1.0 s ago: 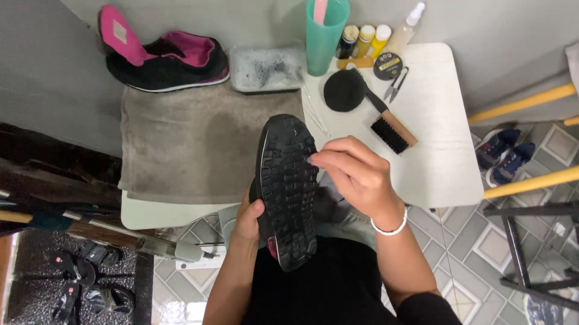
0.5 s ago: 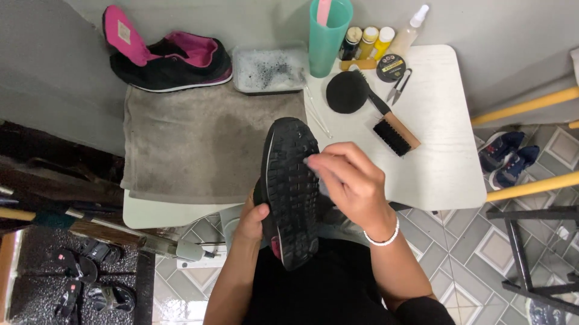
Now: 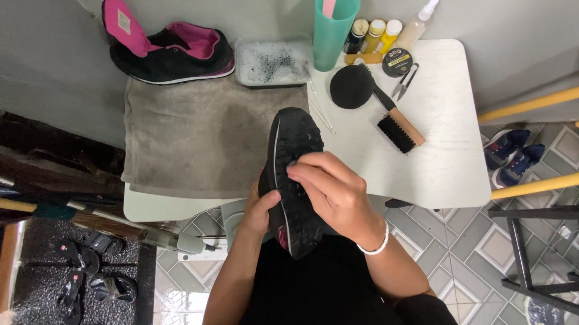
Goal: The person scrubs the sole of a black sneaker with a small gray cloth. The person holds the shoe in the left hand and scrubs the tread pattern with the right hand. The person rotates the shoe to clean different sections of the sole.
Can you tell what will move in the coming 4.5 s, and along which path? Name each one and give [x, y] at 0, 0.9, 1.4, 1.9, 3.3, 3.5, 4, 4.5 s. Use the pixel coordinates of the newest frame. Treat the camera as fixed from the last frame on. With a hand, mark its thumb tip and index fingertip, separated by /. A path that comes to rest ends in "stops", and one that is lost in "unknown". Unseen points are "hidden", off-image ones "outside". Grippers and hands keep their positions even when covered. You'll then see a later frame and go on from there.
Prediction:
black sneaker with treaded sole: [291, 182] [297, 168] [282, 170] [285, 177] [274, 167] [261, 154] [257, 156] [291, 268]
small gray cloth: [293, 164] [306, 186] [319, 191] [323, 177] [345, 189] [337, 216] [341, 209] hidden
left hand: [278, 189]/[288, 176] [285, 174]/[289, 171] [255, 174]/[282, 154] [257, 180]/[281, 155] [244, 174]/[272, 152] [224, 168]/[247, 139] [207, 171]/[229, 137] [240, 200]/[265, 218]
right hand: [295, 167]/[285, 169] [309, 192]/[295, 190] [322, 177]/[316, 175] [317, 162]/[305, 163] [359, 162]/[350, 161] [309, 224]/[325, 189] [295, 215]/[320, 170] [367, 258]/[317, 207]

